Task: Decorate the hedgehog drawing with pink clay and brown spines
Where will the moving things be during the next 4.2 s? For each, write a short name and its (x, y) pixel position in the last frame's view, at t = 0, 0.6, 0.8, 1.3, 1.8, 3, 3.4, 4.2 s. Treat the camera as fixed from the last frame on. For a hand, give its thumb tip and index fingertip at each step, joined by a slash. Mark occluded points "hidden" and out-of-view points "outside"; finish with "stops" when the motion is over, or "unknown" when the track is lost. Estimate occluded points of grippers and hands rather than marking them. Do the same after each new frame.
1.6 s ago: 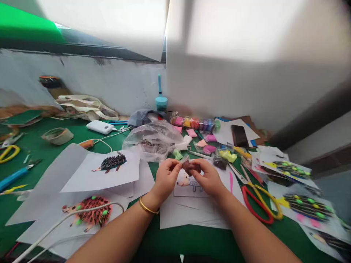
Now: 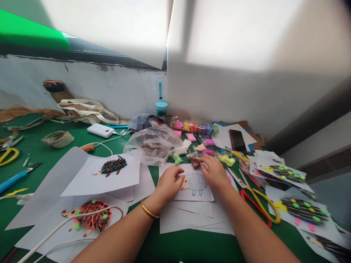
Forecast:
magenta clay packet: (210, 142) (208, 142) (210, 139) (191, 174) (194, 175) (192, 172) (191, 172) (188, 174)
left hand: (183, 176)/(184, 172) (183, 176)/(184, 173) (183, 176)/(184, 173) (184, 171)/(187, 169) (187, 173)/(183, 177) (184, 169)/(182, 174) (183, 172)/(186, 170) (186, 169)/(182, 174)
right hand: (202, 163)/(199, 161) (211, 144)/(207, 139) (211, 142)/(210, 136) (193, 170)/(191, 171) (188, 179)/(188, 169) (189, 177)/(188, 165) (191, 174)/(187, 173) (190, 176)/(188, 176)

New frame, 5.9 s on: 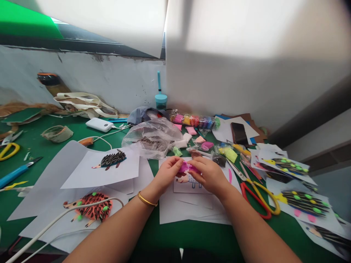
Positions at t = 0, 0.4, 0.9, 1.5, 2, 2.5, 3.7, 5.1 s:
brown clay packet: (195, 153) (195, 153) (195, 153) (195, 153) (195, 153) (195, 153) (196, 155) (189, 167)
magenta clay packet: (186, 168) (186, 167) (192, 171) (187, 168) (205, 155) hidden (208, 160) (208, 160)
left hand: (185, 160)/(184, 164) (190, 170)/(188, 168) (187, 167)/(185, 166) (188, 169)/(188, 166) (180, 160)/(182, 161) (180, 158)/(178, 155) (179, 166)/(183, 160) (184, 166)/(187, 164)
right hand: (190, 170)/(185, 164) (191, 167)/(189, 171) (192, 164)/(188, 169) (190, 168)/(183, 162) (206, 156)/(198, 156) (211, 158)/(204, 151) (201, 158)/(196, 154) (189, 168)/(187, 168)

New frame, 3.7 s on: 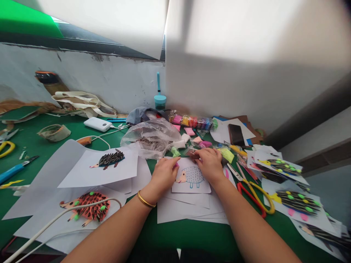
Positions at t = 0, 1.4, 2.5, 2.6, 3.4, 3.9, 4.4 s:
brown clay packet: (194, 155) (187, 166) stops
left hand: (177, 166)/(181, 160) (182, 166)/(185, 165) (184, 167)/(185, 170) (181, 165)/(184, 168) (177, 161)/(178, 163) (182, 164)/(185, 162) (174, 157)/(175, 161)
right hand: (199, 158)/(194, 155) (187, 168)/(185, 168) (186, 170)/(186, 174) stops

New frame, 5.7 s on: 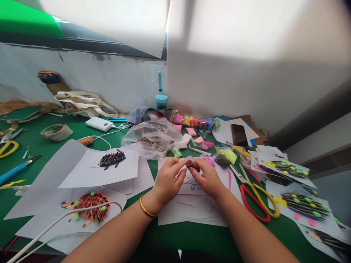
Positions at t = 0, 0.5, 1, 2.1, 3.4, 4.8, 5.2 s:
brown clay packet: (192, 165) (190, 165) (193, 164) (190, 164) (199, 154) stops
small brown clay piece: hidden hidden hidden hidden (180, 157) hidden (185, 169)
left hand: (185, 170)/(189, 160) (185, 170)/(188, 164) (187, 168)/(184, 160) (181, 164)/(182, 166) (180, 160)/(181, 159) (193, 174)/(192, 173) (187, 167)/(184, 175)
right hand: (190, 168)/(188, 167) (190, 169)/(185, 158) (189, 169)/(190, 156) (188, 170)/(185, 162) (205, 164)/(202, 166) (188, 173)/(182, 169) (186, 176)/(184, 163)

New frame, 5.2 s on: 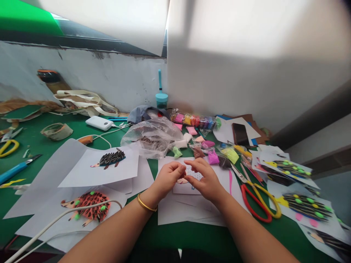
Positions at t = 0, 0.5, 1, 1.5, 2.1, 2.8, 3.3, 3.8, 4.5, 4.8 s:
small brown clay piece: (185, 169) (186, 170) (185, 169) (186, 168) (188, 168) (187, 168) (189, 170) (208, 160) (206, 161) (205, 163)
left hand: (188, 166)/(184, 175) (188, 167)/(186, 174) (188, 165)/(187, 176) (189, 165)/(189, 174) (190, 167)/(186, 174) (187, 164)/(186, 176) (191, 170)/(188, 174) (180, 163)/(180, 171) (189, 167)/(187, 168) (189, 168)/(187, 169)
right hand: (186, 175)/(184, 163) (186, 176)/(184, 162) (185, 176)/(182, 165) (186, 174)/(184, 168) (187, 174)/(184, 169) (190, 170)/(187, 169) (191, 171)/(189, 174) (209, 160)/(207, 161) (208, 162)/(204, 159) (209, 164)/(206, 164)

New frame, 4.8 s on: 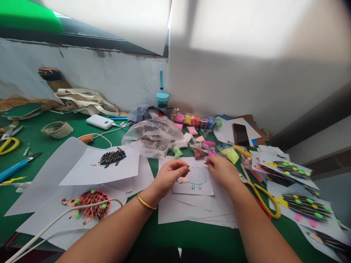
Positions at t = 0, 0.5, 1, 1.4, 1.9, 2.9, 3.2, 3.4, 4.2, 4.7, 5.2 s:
small pink clay lump: hidden hidden hidden hidden (178, 169) hidden hidden hidden (168, 159) stops
left hand: (190, 167)/(188, 168) (185, 162)/(182, 174) (188, 166)/(185, 175) (189, 165)/(189, 174) (178, 157)/(182, 162) (169, 161)/(175, 158) (176, 167)/(181, 165) (181, 174)/(184, 168) (179, 193)/(185, 165) stops
right hand: (209, 163)/(207, 164) (202, 162)/(199, 162) (192, 173)/(187, 167) (191, 172)/(186, 166) (195, 168)/(194, 168) (204, 166)/(203, 165) (196, 174)/(195, 175) (191, 184)/(186, 182) (189, 192)/(182, 186) (187, 197)/(182, 191) (184, 203)/(180, 188)

